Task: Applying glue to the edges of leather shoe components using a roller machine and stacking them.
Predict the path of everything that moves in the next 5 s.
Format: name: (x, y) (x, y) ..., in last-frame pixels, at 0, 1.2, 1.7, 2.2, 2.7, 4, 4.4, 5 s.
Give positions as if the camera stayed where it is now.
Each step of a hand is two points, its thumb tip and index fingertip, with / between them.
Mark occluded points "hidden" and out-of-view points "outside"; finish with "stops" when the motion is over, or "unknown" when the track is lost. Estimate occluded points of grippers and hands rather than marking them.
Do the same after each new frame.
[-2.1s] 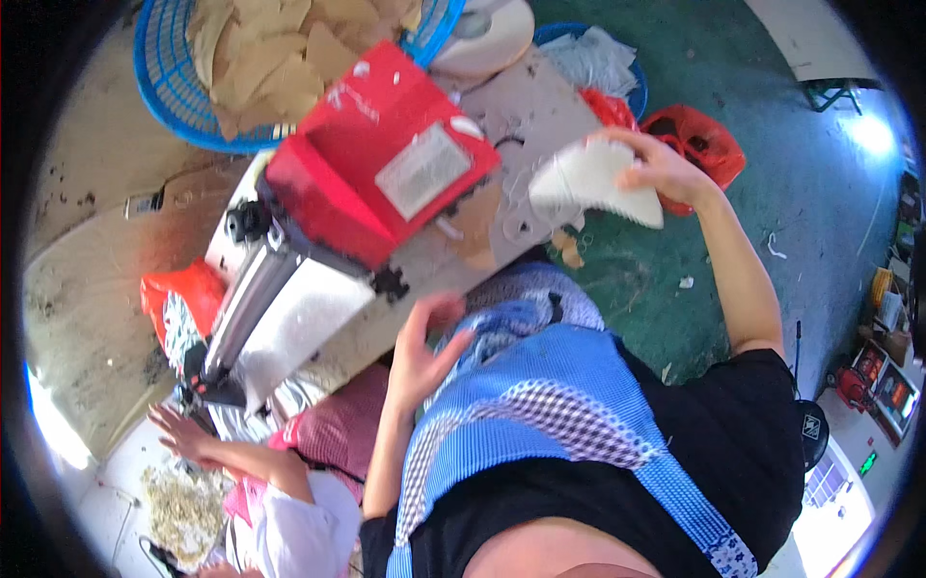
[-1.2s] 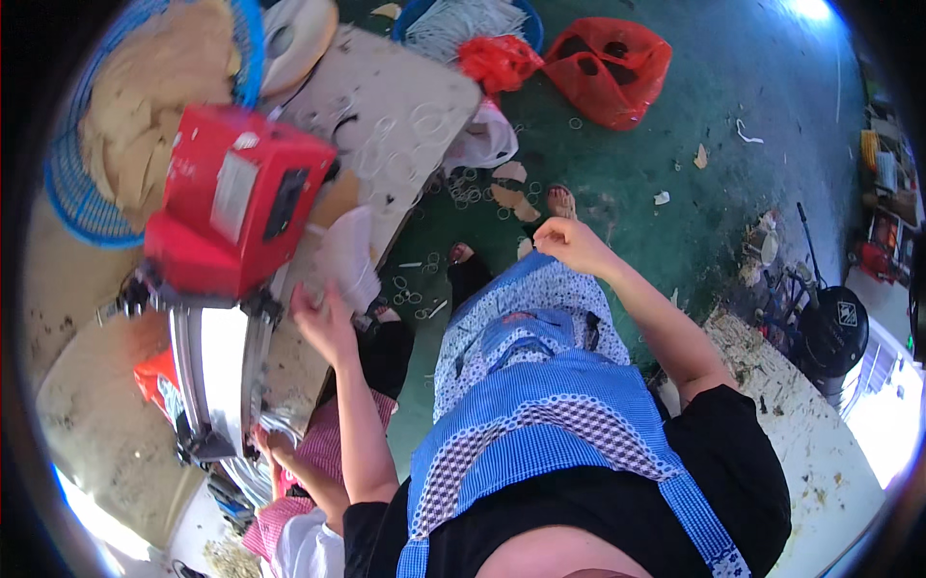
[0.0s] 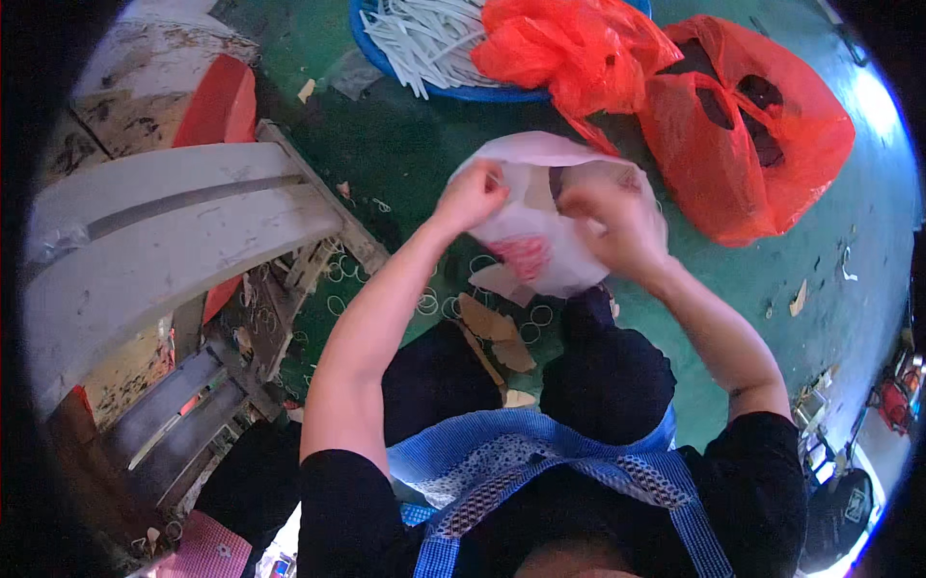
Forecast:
white plastic bag: (550, 214) (585, 233) (567, 239) (550, 249) (537, 240) (505, 262) (521, 210) (521, 210)
stack of tan and white shoe pieces: hidden hidden (506, 204) (513, 216) (491, 201) (461, 295) (437, 230) (396, 254)
banded stack of white shoe pieces: hidden hidden hidden hidden hidden (519, 270) (547, 196) (755, 179)
left hand: (506, 188)/(490, 174) (535, 296)/(580, 254) (504, 233)/(491, 174) (515, 250)/(511, 187) (498, 239)/(481, 175) (461, 296)/(447, 264) (424, 227)/(417, 220) (342, 246)/(403, 216)
right hand: (578, 226)/(574, 200) (605, 159)/(612, 144) (617, 238)/(614, 201) unknown

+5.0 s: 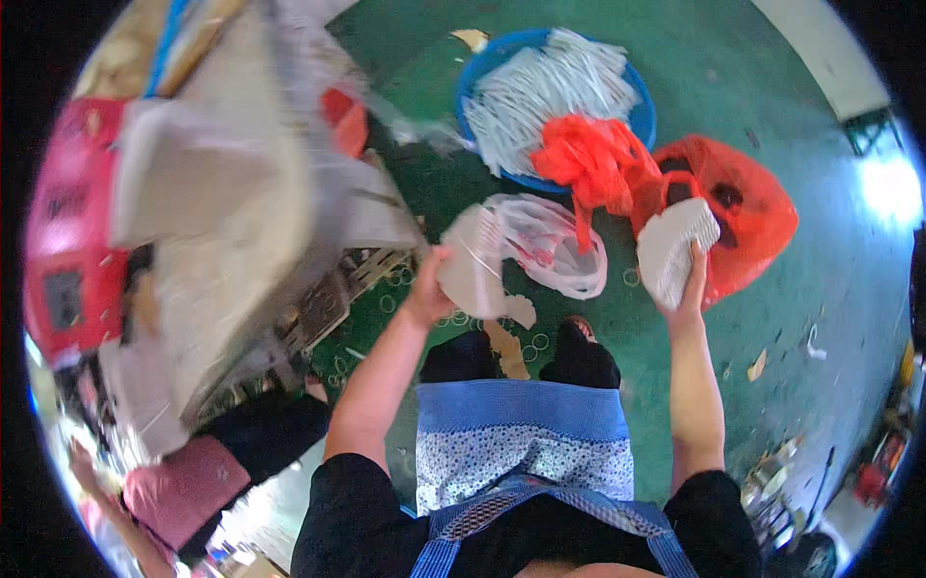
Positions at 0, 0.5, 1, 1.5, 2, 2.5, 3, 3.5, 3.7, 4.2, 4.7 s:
banded stack of white shoe pieces: (142, 393) (142, 393) (142, 393) (197, 326) (166, 343) stops
stack of tan and white shoe pieces: (473, 262) (366, 487) (228, 504) (175, 481) (190, 454) (128, 459) (134, 436) (141, 462) (136, 454) (163, 450) (201, 380)
banded stack of white shoe pieces: (676, 249) (86, 129) (66, 259) stops
rubber band: hidden (368, 487) (230, 507) (168, 471) (153, 459) (134, 443) hidden hidden hidden hidden hidden
left hand: (447, 247)/(480, 243) (331, 493)/(366, 464) (213, 522)/(223, 469) (183, 505)/(169, 459) (184, 457)/(149, 428) (133, 491)/(125, 430) (145, 464)/(127, 422) (161, 489)/(119, 438) (155, 486)/(125, 433) (162, 472)/(157, 410) (195, 394)/(187, 339)
right hand: (702, 243)/(668, 222) (165, 136)/outside (171, 335)/(113, 252) (240, 320)/(192, 263) (162, 400)/(163, 383) (99, 369)/(101, 390) (129, 340)/(131, 333) (132, 432)/(129, 426) (137, 374)/(144, 378) (135, 437)/(132, 433) (174, 420)/(187, 439)

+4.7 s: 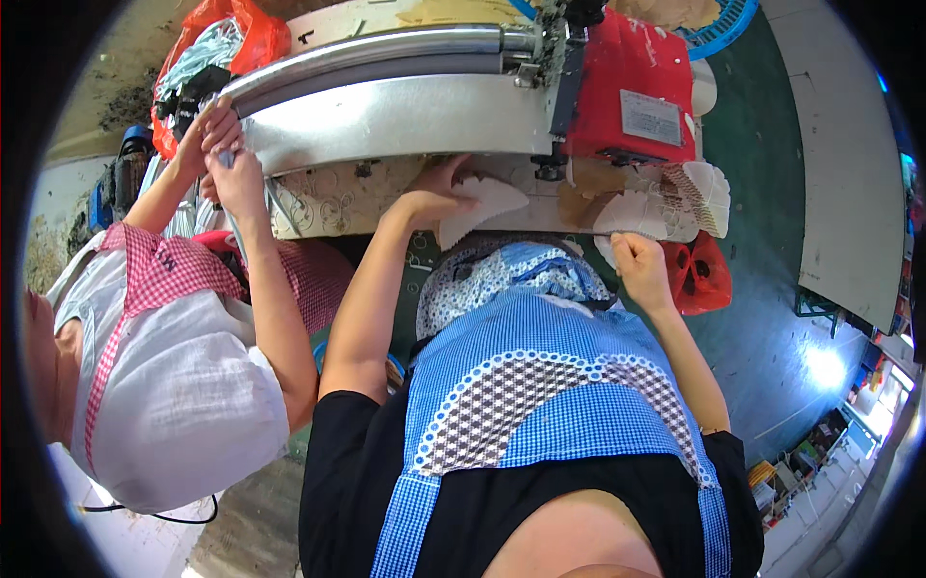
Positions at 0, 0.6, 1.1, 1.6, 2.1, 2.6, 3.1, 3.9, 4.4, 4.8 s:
stack of tan and white shoe pieces: (482, 205) (488, 217) (488, 220) (488, 212) (477, 151) (461, 183) (451, 198) (472, 211) (459, 217) (434, 206)
left hand: (472, 212)/(469, 165) (469, 236)/(449, 205) (471, 232)/(457, 208) (474, 231)/(462, 218) (464, 170)/(444, 176) (444, 213)/(442, 187) (467, 214)/(456, 194) (400, 232)/(403, 190) (415, 222)/(420, 195) (381, 207)/(389, 211)
right hand: (615, 247)/(617, 260) (511, 217)/(517, 192) (517, 216)/(520, 201) (515, 195)/(516, 192) (497, 166)/(510, 154) (583, 164)/(570, 157) (473, 253)/(477, 180) (562, 174)/(540, 170) (499, 172)/(511, 176) (491, 90)/(475, 99)

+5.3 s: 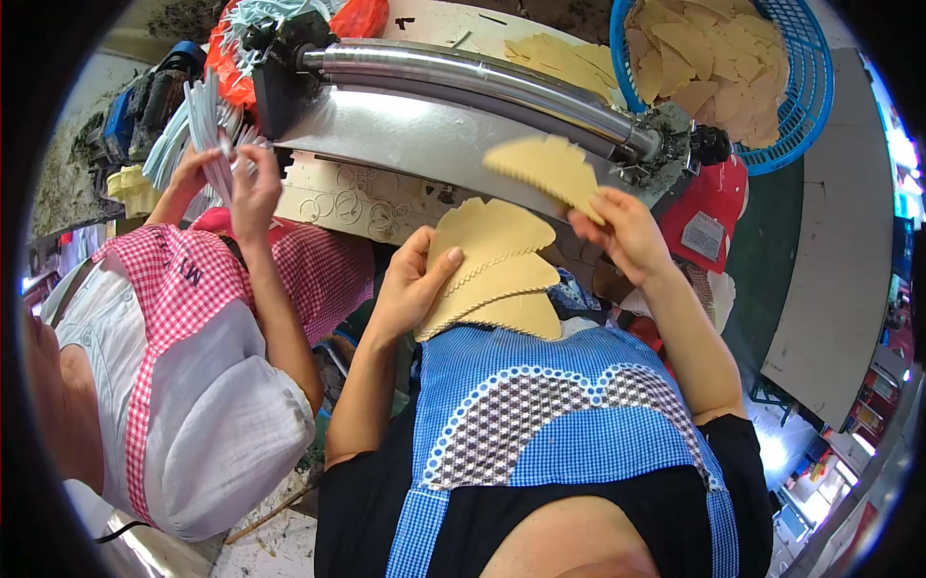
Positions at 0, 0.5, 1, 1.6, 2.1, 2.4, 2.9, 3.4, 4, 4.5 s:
stack of tan and white shoe pieces: (489, 270) (490, 274) (500, 292) (511, 269) (507, 276) (507, 296) (500, 305) (508, 302) (514, 289) (496, 311)
tan and white scalloped shoe piece: (547, 169) (554, 143) (603, 71) stops
tan and white scalloped shoe piece: hidden hidden hidden (514, 223) (511, 227) (508, 226) (503, 219) (510, 217) (488, 230) hidden
left hand: (460, 253)/(460, 245) (468, 247)/(467, 250) (478, 272)/(467, 266) (487, 245)/(487, 242) (484, 251)/(484, 252) (482, 252)/(483, 246) (481, 252)/(481, 246) (489, 261)/(485, 238) (496, 285)/(495, 277) (465, 275)/(465, 248)
right hand: (587, 191)/(573, 193) (589, 171)/(573, 172) (580, 184)/(573, 209) (544, 228)/(550, 235) (555, 220)/(557, 220) (567, 219)/(562, 203) (535, 222)/(543, 225) (554, 214)/(562, 238) (536, 269)/(548, 265) (548, 195)/(535, 193)

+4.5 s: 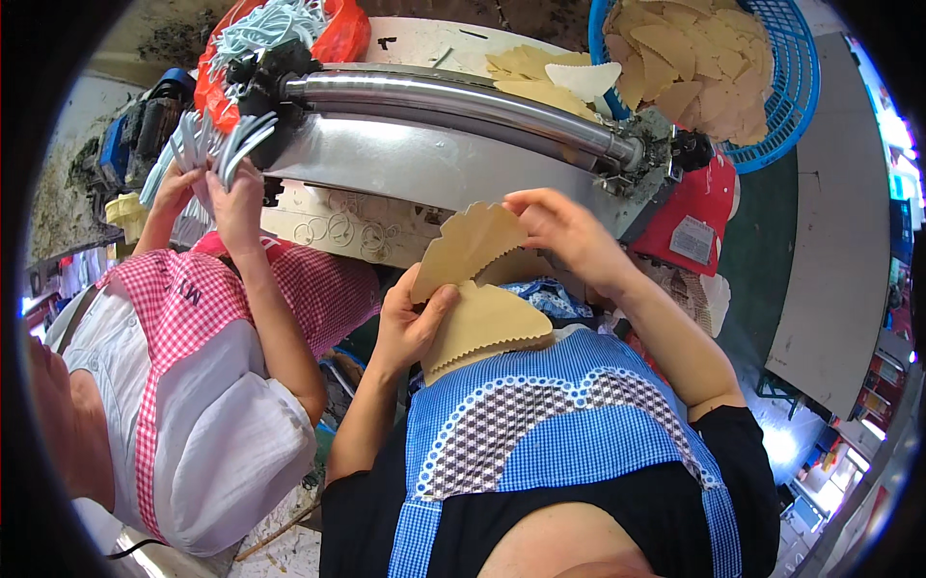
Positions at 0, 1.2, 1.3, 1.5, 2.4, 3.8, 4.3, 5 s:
stack of tan and white shoe pieces: (485, 325) (480, 298) (481, 296) (482, 292) (499, 305) (514, 286) (510, 301) (498, 261)
tan scalloped shoe piece: (470, 246) (568, 113) (570, 113) (583, 113) hidden hidden hidden hidden
tan scalloped shoe piece: hidden hidden hidden hidden hidden (515, 187) (547, 154) hidden
left hand: (453, 292)/(452, 265) (451, 284)/(440, 289) (451, 281)/(440, 286) (453, 279)/(441, 284) (489, 272)/(477, 257) (489, 263)/(489, 210) (483, 285)/(480, 230) (462, 235)/(458, 244)
right hand: (530, 209)/(519, 207) (552, 96)/(559, 92) (549, 103)/(554, 100) (552, 107)/(551, 88) (555, 225)/(554, 225) (557, 203)/(545, 211) (563, 168)/(542, 177) (522, 222)/(526, 225)

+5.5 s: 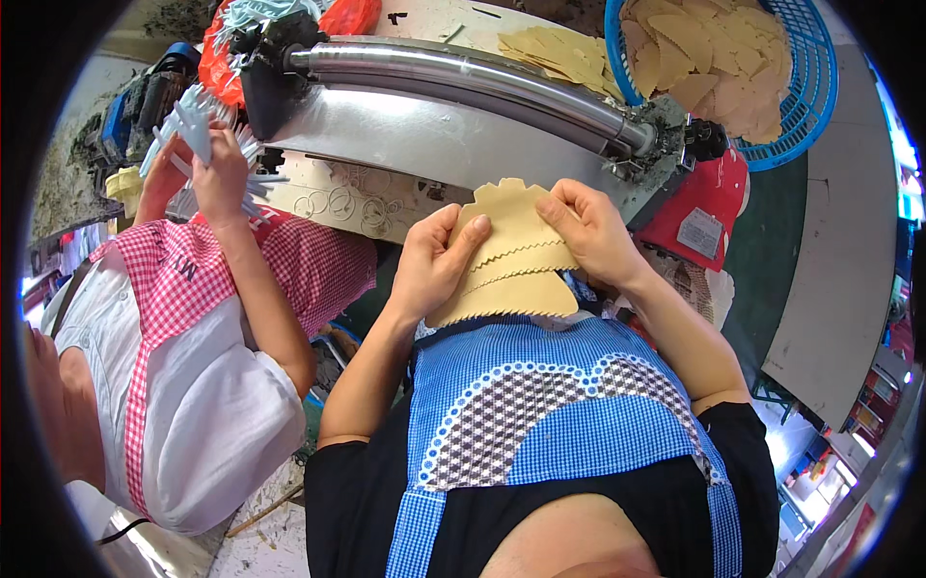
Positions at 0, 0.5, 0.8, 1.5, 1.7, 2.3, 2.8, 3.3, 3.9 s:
stack of tan and white shoe pieces: (506, 263) (504, 278) (507, 299) (489, 280) (495, 264) (448, 276) (458, 267) (470, 265) (468, 270)
tan scalloped shoe piece: (506, 217) (515, 185) (482, 224) (505, 183) (555, 134) (567, 92) hidden hidden hidden
left hand: (485, 225)/(476, 242) (497, 258)/(491, 235) (496, 258)/(502, 249) (467, 280)/(468, 261) (469, 261)/(463, 234) (430, 261)/(432, 258) (436, 256)/(436, 254) (450, 259)/(447, 262) (445, 274)/(440, 268)
right hand: (540, 206)/(545, 215) (565, 190)/(570, 213) (535, 209)/(531, 233) (547, 203)/(538, 205) (584, 142)/(566, 147) (532, 85)/(549, 78) (589, 73)/(576, 65) (567, 98)/(553, 82) (564, 36)/(563, 35)

